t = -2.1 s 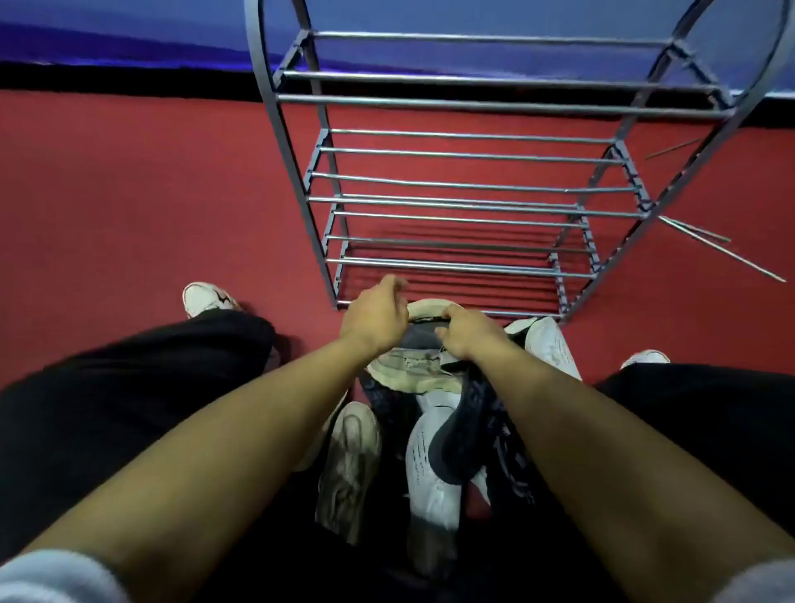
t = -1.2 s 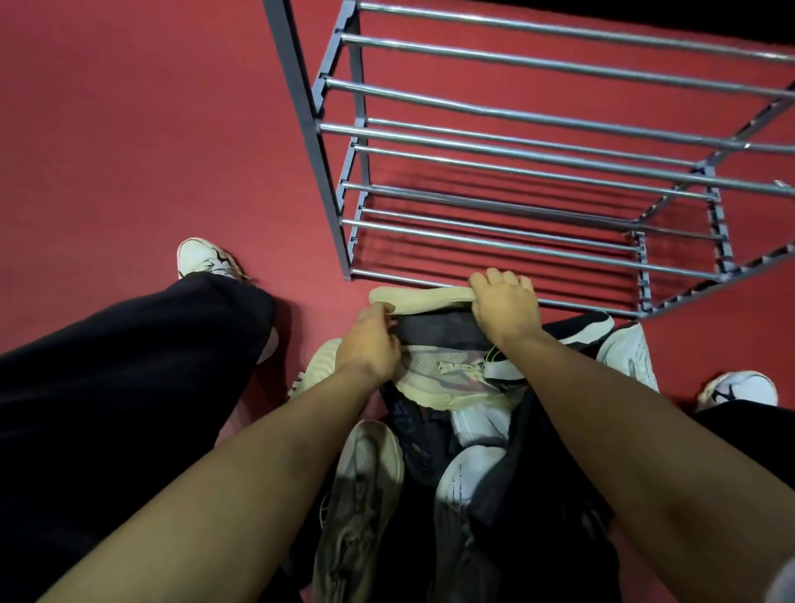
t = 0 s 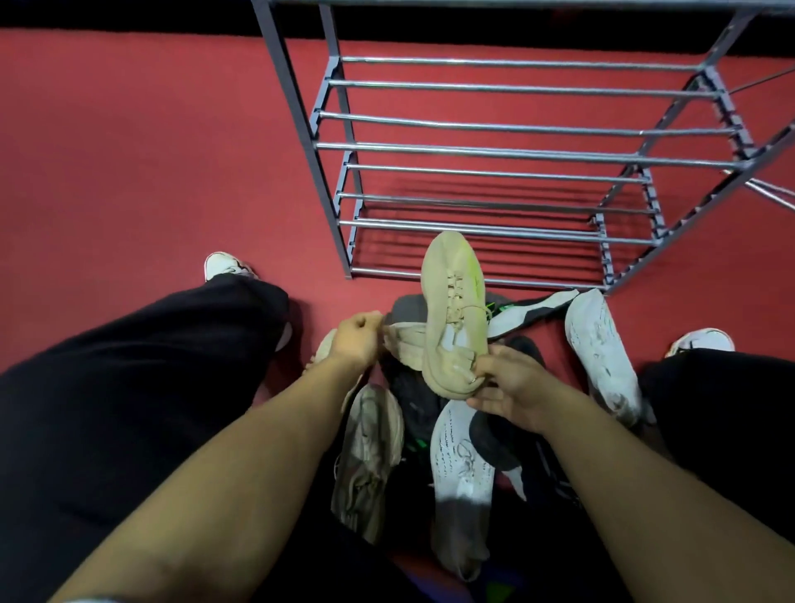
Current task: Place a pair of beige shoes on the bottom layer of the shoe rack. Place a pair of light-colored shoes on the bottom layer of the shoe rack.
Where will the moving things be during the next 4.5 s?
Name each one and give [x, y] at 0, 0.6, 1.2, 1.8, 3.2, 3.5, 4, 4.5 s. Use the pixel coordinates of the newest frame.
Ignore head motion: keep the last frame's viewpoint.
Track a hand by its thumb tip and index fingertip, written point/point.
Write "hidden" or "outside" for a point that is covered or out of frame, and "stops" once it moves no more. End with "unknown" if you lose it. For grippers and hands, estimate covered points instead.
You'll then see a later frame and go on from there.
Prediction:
beige sneaker with lime accent: [453, 313] [434, 328] [426, 348] [429, 282] [426, 234] stops
beige sneaker with lime accent: [325, 351] [338, 378] [355, 375] [373, 287] [387, 231] stops
cream sneaker with pink and gray sides: [368, 460] [368, 460] [368, 460] [368, 460] [368, 460] [362, 468] [380, 441] [441, 347]
left hand: [380, 314]/[390, 326] [348, 381]/[321, 390] [363, 405]/[360, 406] [358, 316]/[356, 295] [391, 307]/[376, 299] [374, 383]/[385, 373] [383, 376]/[383, 371] [372, 292]/[382, 308]
right hand: [470, 374]/[459, 360] [451, 367]/[453, 357] [447, 383]/[447, 374] [439, 316]/[432, 310] [432, 295]/[430, 277] [436, 361]/[431, 330] [406, 407]/[416, 378] [473, 358]/[467, 368]

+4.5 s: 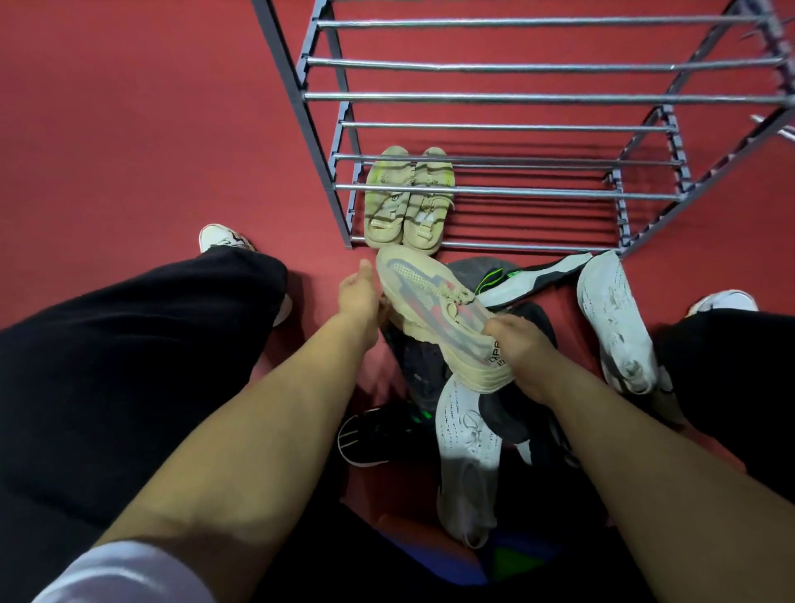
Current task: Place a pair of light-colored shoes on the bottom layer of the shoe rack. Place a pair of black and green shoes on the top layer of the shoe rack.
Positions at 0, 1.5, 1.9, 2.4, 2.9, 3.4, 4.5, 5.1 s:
cream sneaker with pink and gray sides: [445, 317] [464, 322] [487, 292] [551, 211] [551, 183] [546, 198] [545, 205] [545, 205]
cream sneaker with pink and gray sides: [405, 323] [420, 340] [394, 313] [452, 235] [503, 182] [504, 188] [499, 198] [499, 198]
black and green sneaker: [529, 280] [529, 280] [529, 280] [529, 280] [529, 280] [529, 280] [507, 299] [493, 306]
black sneaker with red heel tab: [475, 270] [475, 270] [475, 270] [475, 270] [475, 270] [475, 270] [475, 270] [441, 273]
left hand: [370, 262]/[381, 277] [409, 331]/[425, 366] [403, 332]/[406, 343] [438, 252]/[444, 256] [498, 214]/[494, 217] [507, 221]/[480, 219] [488, 290]/[482, 315] [429, 271]/[420, 290]
right hand: [480, 328]/[473, 338] [483, 321]/[480, 333] [510, 305]/[496, 327] [562, 243]/[556, 242] [574, 215]/[561, 220] [567, 228]/[570, 234] [499, 344]/[503, 332] [497, 352]/[496, 334]

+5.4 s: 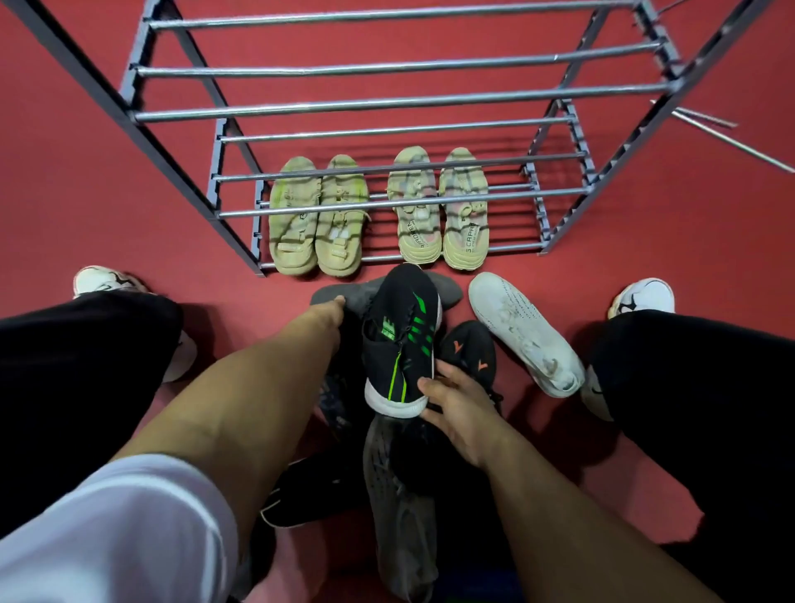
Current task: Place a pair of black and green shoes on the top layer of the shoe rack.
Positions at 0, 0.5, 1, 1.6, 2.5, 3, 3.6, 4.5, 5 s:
black and green sneaker: [401, 339] [485, 335] [411, 363] [403, 349] [401, 344] [392, 352] [364, 334] [359, 168] [335, 145]
black and green sneaker: [311, 490] [311, 490] [311, 490] [311, 490] [301, 495] [100, 454] outside [245, 168] [269, 153]
black sneaker with red heel tab: [358, 296] [343, 318] [341, 386] [303, 365] stops
left hand: [348, 295]/[351, 323] [356, 346]/[325, 317] [322, 424]/[333, 401] [288, 406]/[293, 393] [309, 443]/[284, 457] [97, 404]/[85, 432] outside [211, 185]/[226, 200] [239, 160]/[244, 186]
right hand: [417, 385]/[415, 362] [480, 375]/[457, 374] [435, 386]/[428, 382] [427, 383]/[415, 376] [429, 358]/[428, 358] [415, 382]/[410, 381] [395, 357]/[387, 361] [387, 202]/[376, 179] [360, 187]/[358, 189]

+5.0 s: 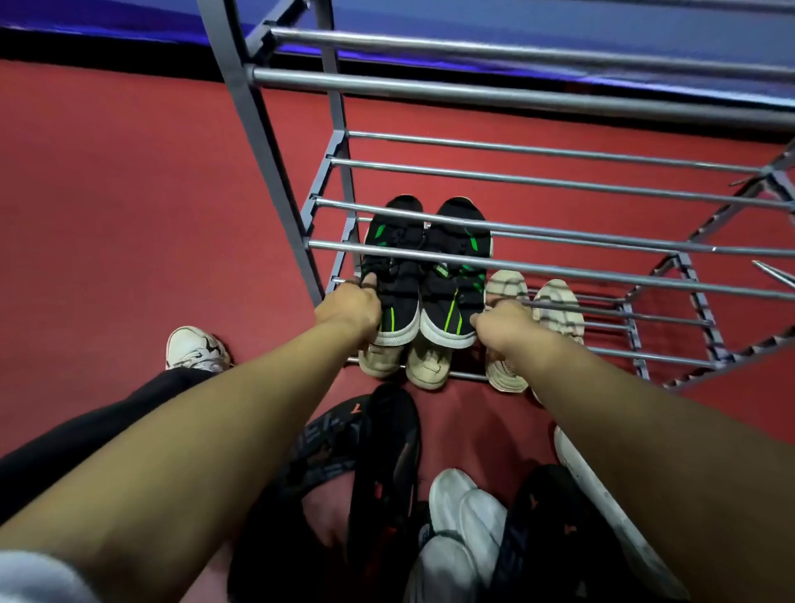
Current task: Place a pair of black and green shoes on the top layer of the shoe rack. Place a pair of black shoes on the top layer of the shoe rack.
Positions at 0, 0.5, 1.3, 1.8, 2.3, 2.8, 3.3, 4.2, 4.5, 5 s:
black sneaker with orange marks: [325, 445] [325, 445] [311, 453] [330, 457] [410, 565] [429, 564] [504, 503] [559, 285] [561, 282] [550, 286]
black sneaker with orange marks: [544, 535] [544, 535] [544, 535] [521, 559] [517, 568] [517, 561] [580, 488] [625, 291] [617, 289] [617, 294]
left hand: [366, 273]/[359, 291] [344, 446]/[347, 444] [282, 464]/[234, 497] [293, 457]/[265, 461] [385, 585]/[398, 598] [417, 584]/[400, 565] [452, 594]/[444, 534] [557, 322]/[536, 308] [562, 319]/[544, 321] [470, 422]/[477, 424]
right hand: [476, 319]/[473, 319] [442, 499]/[434, 504] [406, 543]/[407, 514] [554, 595]/outside outside [507, 579]/[513, 599] [574, 572]/[585, 556] [652, 310]/[651, 320] [639, 314]/[629, 318] [596, 445]/[594, 442]

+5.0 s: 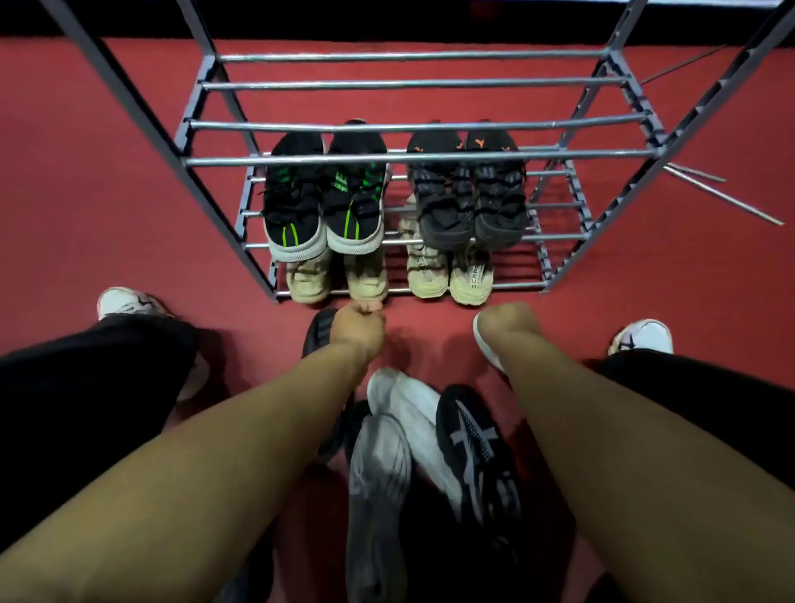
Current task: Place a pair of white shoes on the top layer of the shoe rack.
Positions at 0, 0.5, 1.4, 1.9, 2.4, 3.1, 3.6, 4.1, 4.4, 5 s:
white perforated sneaker: [378, 504] [386, 507] [332, 419] [319, 417] [318, 416] [317, 415] [311, 407] stops
white sneaker with heel lettering: [416, 423] [416, 423] [405, 385] [405, 388] [400, 385] [403, 366] [358, 363] [343, 364] [374, 360] [398, 395]
white sneaker with heel lettering: hidden hidden [428, 496] [428, 496] [428, 496] [428, 496] [428, 496] [423, 444] [405, 433] [457, 396]
black and white patterned sneaker: [481, 463] [487, 425] [525, 433] stops
left hand: [380, 314]/[386, 314] [364, 439]/[349, 421] [299, 376]/[296, 382] [300, 437]/[300, 451] [320, 451]/[304, 454] [322, 421]/[298, 438] [362, 382]/[355, 402] [328, 384]/[341, 403] [365, 383]/[373, 402] [388, 430]/[369, 424]
right hand: [486, 313]/[489, 314] [422, 449]/[432, 418] [410, 406]/[405, 398] [411, 434]/[413, 437] [401, 422]/[402, 428] [413, 413]/[409, 416] [385, 399]/[375, 400] [462, 462]/[469, 458] [430, 395]/[426, 404] [470, 432]/[473, 412]

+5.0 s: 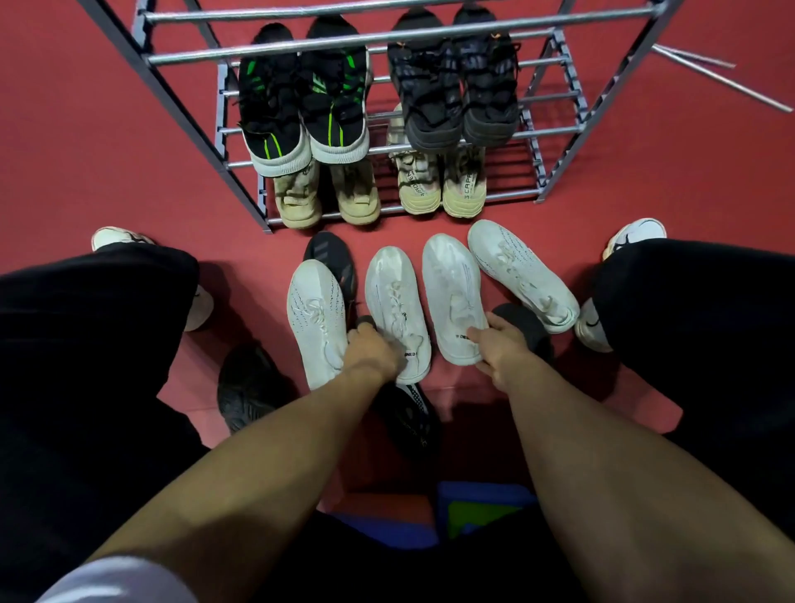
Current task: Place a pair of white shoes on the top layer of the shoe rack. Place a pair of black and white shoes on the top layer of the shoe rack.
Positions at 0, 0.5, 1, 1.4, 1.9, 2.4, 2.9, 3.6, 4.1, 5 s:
white perforated sneaker: [317, 321] [317, 321] [317, 321] [317, 321] [317, 321] [317, 321] [319, 335] [336, 318] [379, 301] [365, 284]
white perforated sneaker: [523, 276] [523, 276] [523, 276] [523, 276] [523, 276] [523, 276] [522, 270] [445, 277] [424, 277] [413, 281]
white sneaker with heel lettering: [397, 311] [400, 297] [346, 233] [264, 55] outside outside outside hidden hidden hidden
white sneaker with heel lettering: [453, 298] [453, 291] [438, 238] [379, 19] outside outside outside hidden hidden hidden
black and white patterned sneaker: [412, 416] [412, 416] [412, 416] [412, 416] [412, 416] [412, 416] [412, 416] [412, 416] [412, 416] [367, 369]
black sneaker with dark gray sole: [252, 385] [252, 385] [252, 385] [252, 385] [252, 385] [252, 385] [252, 385] [252, 385] [224, 380] [238, 326]
left hand: [390, 337]/[372, 335] [404, 314]/[396, 316] [319, 284]/[333, 270] [216, 126]/[229, 101] outside outside [341, 280]/[334, 274] [320, 316]/[316, 323] [276, 344]/[279, 348] [275, 344]/[251, 348]
right hand: [467, 332]/[469, 315] [464, 300]/[463, 301] [443, 259]/[440, 262] [406, 77]/[406, 70] outside outside/[368, 6] [475, 277]/[482, 272] [452, 306]/[443, 297] [399, 314]/[407, 324] [373, 353]/[378, 353]

